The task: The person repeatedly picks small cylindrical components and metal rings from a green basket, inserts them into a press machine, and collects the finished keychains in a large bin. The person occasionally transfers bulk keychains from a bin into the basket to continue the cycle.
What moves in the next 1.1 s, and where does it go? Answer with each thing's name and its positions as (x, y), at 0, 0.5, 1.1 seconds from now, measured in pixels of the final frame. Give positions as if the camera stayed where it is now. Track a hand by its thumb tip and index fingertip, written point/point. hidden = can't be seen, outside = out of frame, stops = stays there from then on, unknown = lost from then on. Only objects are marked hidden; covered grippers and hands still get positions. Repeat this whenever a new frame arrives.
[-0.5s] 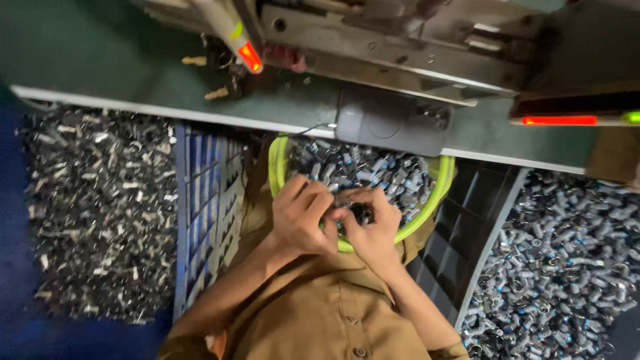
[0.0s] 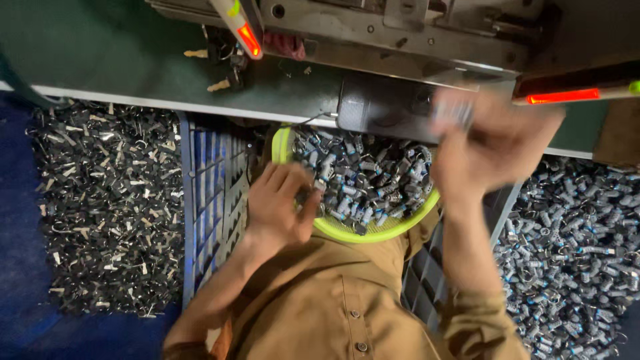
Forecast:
small grey cylindrical component with metal ring: (452, 109) (414, 1) hidden
small grey cylindrical component with metal ring: (318, 187) (321, 182) (350, 189)
left hand: (318, 196)/(308, 184) (329, 193)/(329, 184) (339, 191)/(340, 179)
right hand: (445, 107)/(481, 114) (440, 3)/(424, 6) (360, 186)/(359, 178)

